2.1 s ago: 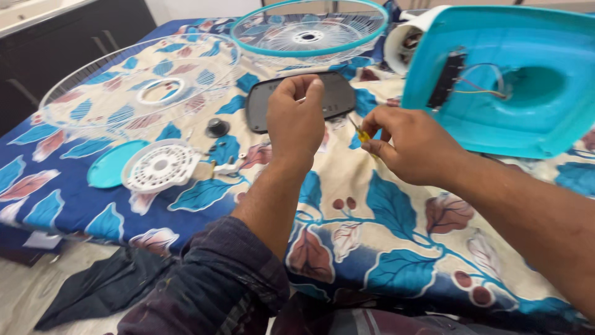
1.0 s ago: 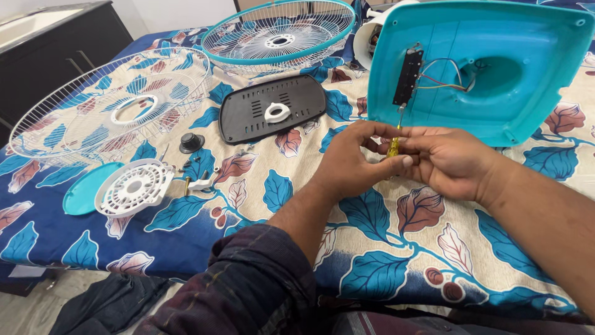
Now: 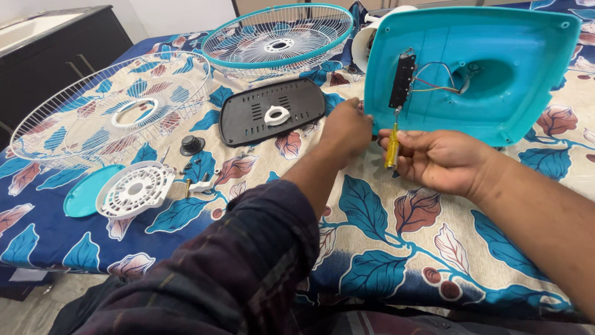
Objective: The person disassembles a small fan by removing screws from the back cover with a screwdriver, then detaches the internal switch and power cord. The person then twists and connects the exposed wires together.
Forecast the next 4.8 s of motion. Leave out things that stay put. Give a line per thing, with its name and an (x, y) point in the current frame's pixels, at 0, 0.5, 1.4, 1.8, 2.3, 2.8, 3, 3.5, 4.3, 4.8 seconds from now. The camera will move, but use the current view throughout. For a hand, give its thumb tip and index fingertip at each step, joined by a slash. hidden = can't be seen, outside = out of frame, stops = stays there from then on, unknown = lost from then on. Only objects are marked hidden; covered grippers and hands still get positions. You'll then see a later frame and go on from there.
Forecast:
yellow-handled screwdriver: (392, 143) (392, 149) (393, 146) (397, 140) (404, 143) (404, 145) (407, 145) (409, 144) (408, 130) (463, 115)
teal plastic fan base: (467, 76) (476, 78) (477, 76) (479, 76) (485, 80) (481, 80) (481, 79) (483, 80) (477, 78) (477, 78)
left hand: (369, 117)/(366, 110) (377, 120)/(370, 106) (390, 180)/(365, 89) (394, 175)/(361, 90) (398, 173)/(366, 91) (398, 175)/(366, 92) (400, 174)/(366, 93) (402, 175)/(367, 98) (401, 164)/(362, 97) (392, 121)/(376, 107)
right hand: (400, 132)/(380, 134) (401, 137)/(386, 137) (401, 122)/(390, 136) (406, 138)/(383, 143) (402, 130)/(393, 143) (410, 134)/(397, 144) (405, 129)/(398, 141) (406, 135)/(396, 144) (422, 121)/(397, 130) (451, 127)/(449, 122)

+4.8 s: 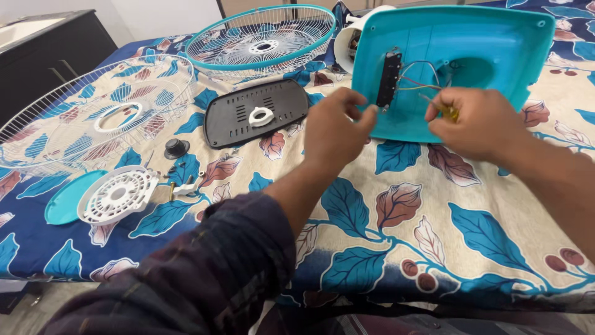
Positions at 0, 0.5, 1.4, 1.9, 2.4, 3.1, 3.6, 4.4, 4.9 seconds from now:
yellow-handled screwdriver: (444, 110) (428, 142) (432, 143) (399, 175) (229, 165) (208, 169) (219, 177) (240, 168) (240, 168)
left hand: (376, 117)/(361, 104) (395, 106)/(385, 106) (384, 110)/(391, 112) (322, 119)/(321, 125) (165, 160)/(165, 156) (178, 172)/(178, 178) (174, 168)/(169, 161) (378, 104)/(365, 87) (401, 97)/(380, 86)
right hand: (433, 121)/(432, 117) (419, 147)/(419, 136) (419, 147)/(421, 133) (376, 170)/(377, 162) (225, 167)/(223, 158) (209, 175)/(208, 165) (232, 181)/(223, 162) (390, 135)/(394, 125) (407, 139)/(412, 133)

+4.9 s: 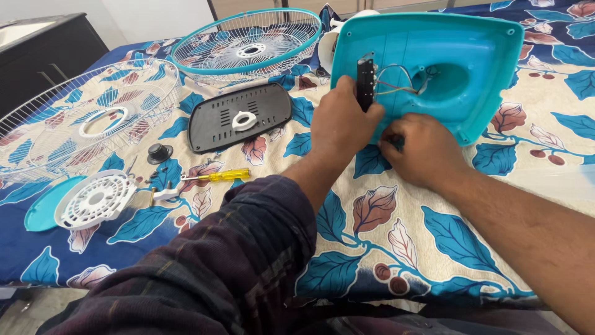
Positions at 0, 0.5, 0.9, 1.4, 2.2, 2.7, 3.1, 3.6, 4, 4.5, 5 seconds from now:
black switch block with white buttons: (365, 84) (357, 125) (382, 150) (389, 150) (382, 148) (384, 150) (385, 149) (384, 155) (370, 153) (375, 157) (365, 152)
white cord with exposed wires: (423, 86) (423, 86) (418, 95) (412, 105) (417, 97) (421, 99) (419, 98) (417, 98) (425, 100) (424, 103) (433, 101)
left hand: (376, 107)/(355, 97) (377, 141)/(352, 158) (377, 147)/(346, 141) (377, 150)/(358, 146) (380, 143)/(376, 133) (363, 138)/(359, 135) (383, 144)/(357, 117) (385, 147)/(369, 124) (371, 145)/(366, 130) (381, 151)/(380, 130) (366, 143)/(363, 131)
right hand: (383, 148)/(388, 141) (399, 126)/(404, 119) (391, 135)/(382, 108) (388, 138)/(391, 126) (386, 141)/(389, 134) (404, 122)/(412, 120) (398, 129)/(418, 126) (400, 127)/(392, 135) (405, 126)/(396, 134) (395, 133)/(386, 140) (400, 126)/(398, 136)

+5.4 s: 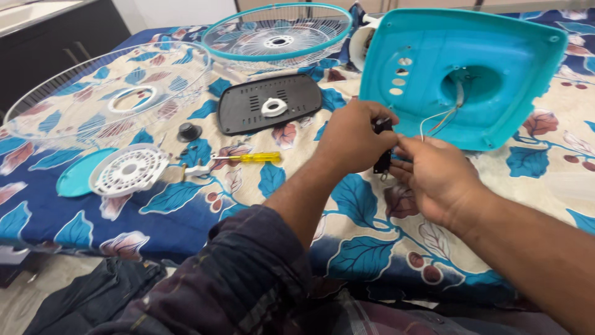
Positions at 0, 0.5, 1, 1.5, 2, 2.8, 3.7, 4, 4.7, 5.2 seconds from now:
black switch block with white buttons: (382, 146) (254, 148) (203, 139) stops
teal plastic fan base: (460, 78) (460, 78) (460, 78) (460, 78) (460, 78) (443, 82) (436, 149) (405, 186) outside (305, 234)
left hand: (393, 135)/(393, 120) (229, 159)/(233, 146) (158, 183)/(166, 172) (160, 185)/(171, 178) (193, 156)/(190, 152) (372, 103)/(354, 86) (331, 119)/(340, 125) (306, 144)/(315, 155) (78, 294)/(136, 262) (152, 210)/(180, 195)
right hand: (402, 135)/(396, 139) (254, 162)/(251, 149) (201, 147)/(201, 132) (197, 150)/(197, 123) (262, 146)/(269, 128) (496, 95)/(546, 67) (513, 153)/(523, 129) (483, 185)/(490, 154) outside/(366, 290) (405, 231)/(435, 197)

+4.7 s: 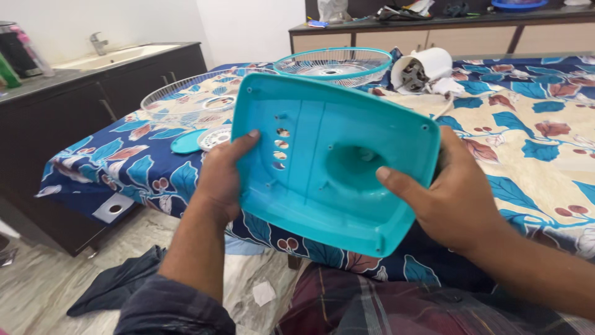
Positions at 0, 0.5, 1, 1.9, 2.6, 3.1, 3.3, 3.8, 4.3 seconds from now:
teal plastic fan base: (333, 163) (371, 114) (476, 86) (512, 60) stops
white cord with exposed wires: (446, 102) (446, 102) (446, 102) (446, 102) (465, 113) (500, 87) (477, 90) (469, 102) (464, 110)
left hand: (255, 134)/(270, 140) (298, 95)/(302, 102) (397, 75)/(385, 74) (410, 137)/(410, 117) (425, 137)/(435, 128) (427, 141)/(427, 135) (428, 138)/(430, 134) (401, 85)/(396, 84) (395, 75)/(386, 77)
right hand: (386, 174)/(403, 139) (427, 125)/(446, 111) (509, 106)/(529, 90) (494, 101)/(512, 95) (462, 112)/(463, 109) (518, 90)/(503, 85) (488, 88)/(477, 86) (467, 102)/(459, 98) (464, 103)/(455, 101)

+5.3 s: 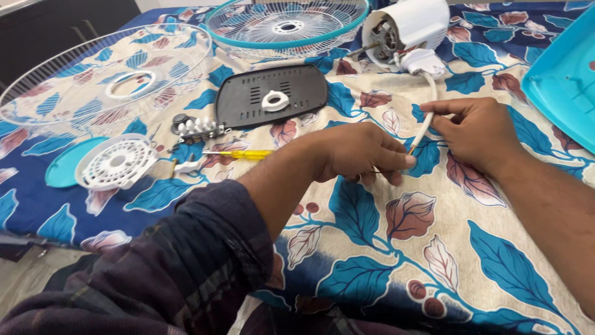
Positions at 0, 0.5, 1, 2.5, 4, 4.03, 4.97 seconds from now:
white cord with exposed wires: (428, 118) (398, 125) (386, 129) (386, 129) (386, 129) (386, 129) hidden
left hand: (412, 162)/(406, 174) (330, 157)/(321, 159) (240, 155)/(231, 153) (170, 171)/(166, 165) (146, 171)/(133, 161) (143, 174)/(125, 160) (82, 176)/(75, 171)
right hand: (433, 120)/(426, 107) (420, 135)/(417, 124) (418, 136)/(416, 123) (390, 68)/(351, 81) (291, 219)/(276, 181) (283, 220)/(268, 182) (132, 192)/(128, 147)

